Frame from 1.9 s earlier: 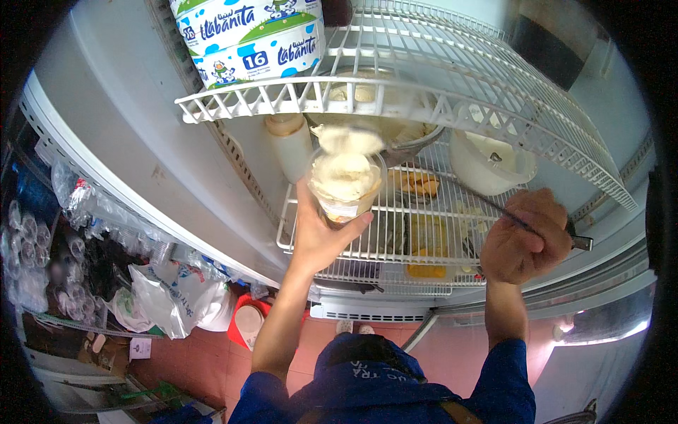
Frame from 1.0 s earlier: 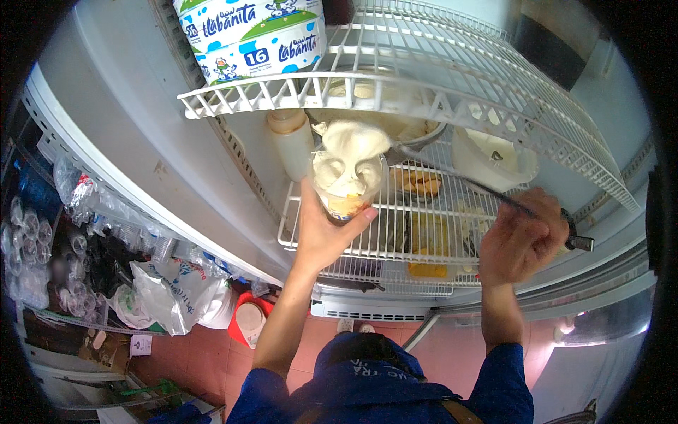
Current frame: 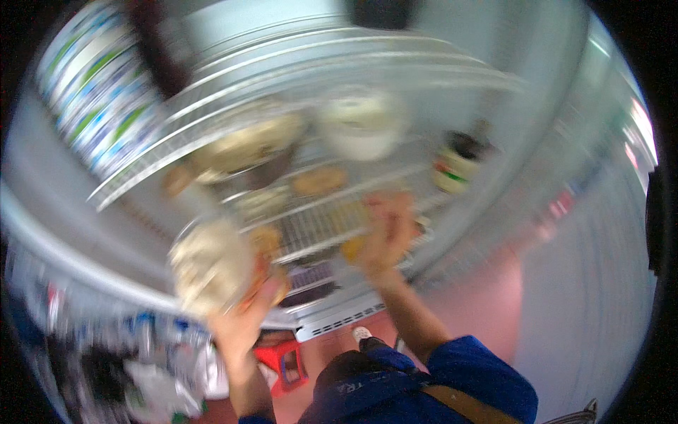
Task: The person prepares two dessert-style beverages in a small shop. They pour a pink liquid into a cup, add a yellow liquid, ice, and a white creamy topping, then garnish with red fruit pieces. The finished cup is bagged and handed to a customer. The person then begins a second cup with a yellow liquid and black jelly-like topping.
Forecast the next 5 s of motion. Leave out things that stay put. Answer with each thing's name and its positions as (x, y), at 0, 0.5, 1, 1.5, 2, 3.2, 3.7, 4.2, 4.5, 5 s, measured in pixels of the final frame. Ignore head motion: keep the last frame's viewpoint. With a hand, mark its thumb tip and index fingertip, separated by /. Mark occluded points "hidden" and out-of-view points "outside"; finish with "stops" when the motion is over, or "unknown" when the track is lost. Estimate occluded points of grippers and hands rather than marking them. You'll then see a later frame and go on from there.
clear plastic cup with cream-topped drink: (217, 267) (253, 402) outside hidden hidden hidden hidden hidden (597, 387) (569, 389)
glass refrigerator door: (561, 265) (533, 369) (485, 367) (518, 312) stops
left hand: (268, 285)/(227, 252) outside/(261, 391) outside unknown
right hand: (367, 208)/(365, 199) (374, 379)/(380, 374) outside/(306, 421) outside unknown

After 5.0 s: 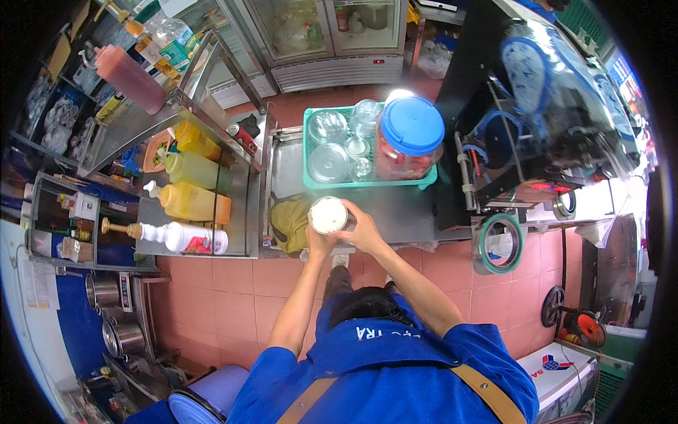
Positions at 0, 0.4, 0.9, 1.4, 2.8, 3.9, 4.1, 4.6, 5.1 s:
clear plastic cup with cream-topped drink: (329, 216) (326, 212) (323, 207) (323, 207) (323, 207) (330, 216) (341, 203) (355, 188) (356, 183)
blue jar lid: (412, 125) (412, 125) (418, 122) (413, 131) (330, 155) stops
metal tongs: hidden hidden hidden hidden (413, 136) (396, 181) (388, 195) (438, 155) (408, 133)
red strawberry piece: hidden hidden hidden hidden hidden (345, 173) (340, 185) (356, 193) (358, 188)
left hand: (343, 225)/(329, 208) (343, 220)/(317, 196) (402, 159)/(410, 110) (430, 132)/(397, 94) (284, 184)/(278, 171) (351, 229)/(328, 203) (364, 223)/(340, 191) (375, 212)/(347, 176) (376, 207)/(348, 169)
right hand: (333, 235)/(340, 200) (356, 213)/(371, 188) (388, 162)/(447, 140) (384, 159)/(445, 144) (431, 155)/(434, 143) (433, 197)/(427, 169) (421, 214)/(415, 187) (459, 183)/(461, 162) (421, 134)/(421, 130)

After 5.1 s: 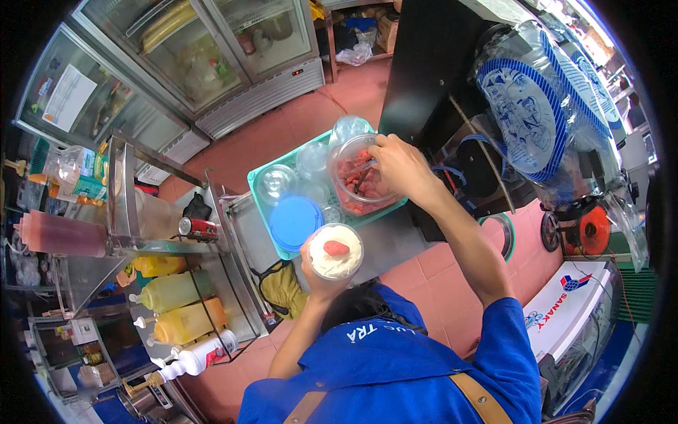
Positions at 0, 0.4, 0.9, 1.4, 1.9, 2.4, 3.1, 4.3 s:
clear plastic cup with cream-topped drink: (335, 252) (338, 239) (334, 234) (336, 235) (333, 236) (336, 240) (342, 229) (340, 230)
metal tongs: (366, 166) (397, 159) (392, 244) (402, 243) (394, 163) (377, 160) (399, 221) (402, 198)
red strawberry piece: (336, 248) (339, 234) (332, 225) (333, 224) (330, 227) (335, 231) (340, 217) (339, 220)
red strawberry piece: hidden hidden (346, 239) (344, 240) (344, 237) (349, 241) hidden (359, 231)
left hand: (361, 258)/(319, 233) (362, 248)/(324, 222) (363, 239)/(322, 216) (367, 240)/(323, 216) (362, 243)/(321, 218) (365, 248)/(324, 222) (371, 233)/(334, 208) (369, 236)/(325, 207)
right hand: (380, 163)/(378, 158) (422, 176)/(424, 157) (432, 260)/(427, 231) (440, 259)/(437, 228) (418, 178)/(423, 162) (396, 164)/(397, 160) (435, 229)/(428, 204) (440, 206)/(429, 182)

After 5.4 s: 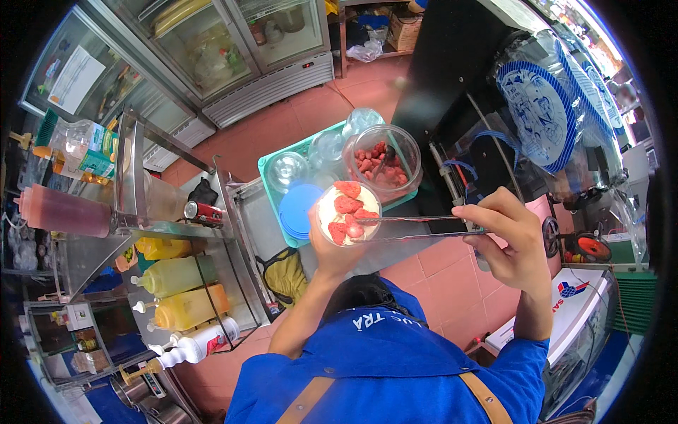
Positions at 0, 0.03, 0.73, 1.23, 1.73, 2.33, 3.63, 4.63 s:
clear plastic cup with cream-topped drink: (350, 213) (350, 213) (346, 219) (308, 254) (311, 250) (349, 218) (284, 300) (282, 276)
blue jar lid: (300, 211) (300, 211) (300, 211) (300, 211) (300, 211) (300, 211) (293, 209) (385, 152)
metal tongs: (418, 227) (419, 227) (426, 154) (387, 143) (382, 143) (397, 217) (389, 151) hidden
red strawberry piece: (347, 205) (348, 205) (345, 211) (304, 247) (308, 243) (346, 212) (280, 295) (278, 268)
red strawberry piece: (367, 216) (367, 216) (364, 223) (323, 254) (326, 251) (368, 220) (298, 301) (294, 275)
red strawberry piece: (337, 232) (337, 232) (334, 239) (299, 272) (302, 268) (340, 237) (279, 319) (273, 292)
red strawberry piece: (347, 189) (348, 189) (344, 195) (300, 233) (305, 230) (347, 196) (274, 284) (273, 256)
left hand: (381, 224)/(338, 194) (381, 224)/(338, 194) (376, 230)/(332, 200) (340, 256)/(295, 240) (343, 254)/(301, 233) (378, 227)/(333, 198) (313, 297)/(275, 287) (312, 278)/(276, 259)
right hand: (464, 243)/(456, 212) (465, 240)/(457, 209) (457, 183)/(457, 155) (406, 145)/(406, 138) (404, 147)/(404, 140) (439, 228)/(426, 198) (297, 229)/(294, 177) (409, 125)/(405, 105)

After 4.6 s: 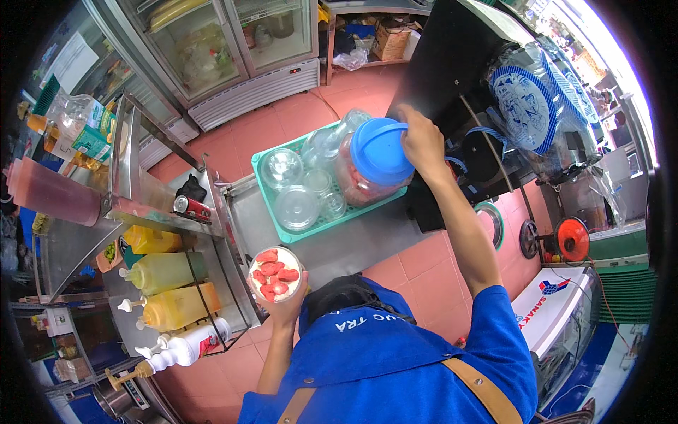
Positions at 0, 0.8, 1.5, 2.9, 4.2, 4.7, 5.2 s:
clear plastic cup with cream-topped drink: (275, 276) (315, 270) (326, 263) (321, 267) (566, 209) (545, 141) (547, 124)
red strawberry piece: (271, 268) (321, 259) (333, 251) hidden hidden hidden hidden
red strawberry piece: (288, 275) (336, 265) (346, 256) hidden hidden hidden hidden
red strawberry piece: (267, 293) (318, 278) (332, 268) hidden hidden hidden hidden
red strawberry piece: (267, 255) (319, 249) (330, 242) hidden hidden hidden hidden
clear plastic cup lid: hidden hidden hidden (322, 268) (567, 208) (545, 139) (547, 124)
left hand: (307, 277)/(269, 259) (338, 266)/(325, 260) (344, 257)/(335, 246) (334, 261)/(302, 247) (536, 219)/(536, 211) (528, 153)/(525, 145) (532, 137)/(527, 128)
right hand: (402, 128)/(399, 109) (360, 167)/(390, 128) (333, 157)/(332, 136) (320, 278)/(315, 244) (564, 216)/(561, 216) (556, 155)/(554, 155) (535, 114)/(532, 117)

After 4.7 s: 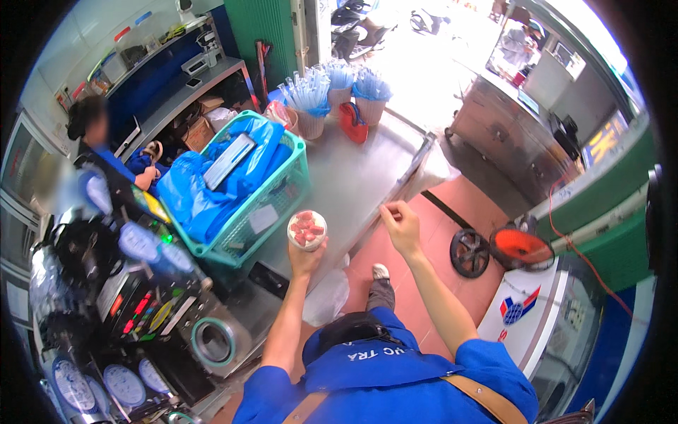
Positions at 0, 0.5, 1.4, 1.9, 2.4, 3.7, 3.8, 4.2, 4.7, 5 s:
clear plastic cup with cream-topped drink: (307, 231) (346, 159) (345, 157) (345, 157) (345, 157) (338, 177) (342, 167) stops
clear plastic cup lid: (307, 228) (346, 157) (344, 156) (344, 156) (344, 156) (338, 176) (342, 165) stops
blue printed tape strip: hidden hidden (367, 136) (391, 172) (338, 166) (337, 177) (340, 166) stops
blue plastic carrier bag: hidden hidden hidden hidden hidden hidden hidden (270, 151) (287, 138) (332, 192)
left hand: (327, 239)/(315, 229) (353, 181)/(335, 175) (348, 147)/(362, 146) (371, 145)/(369, 148) (307, 186)/(306, 188) (324, 196)/(317, 189) (323, 184)/(312, 183) (270, 165)/(264, 153) (279, 144)/(267, 137) (348, 199)/(325, 201)
right hand: (383, 208)/(383, 207) (366, 125)/(367, 130) (374, 144)/(375, 149) (402, 182)/(405, 186) (363, 147)/(365, 150) (355, 148)/(333, 163) (355, 136)/(340, 144) (272, 144)/(268, 136) (312, 151)/(310, 143) (361, 178)/(364, 158)

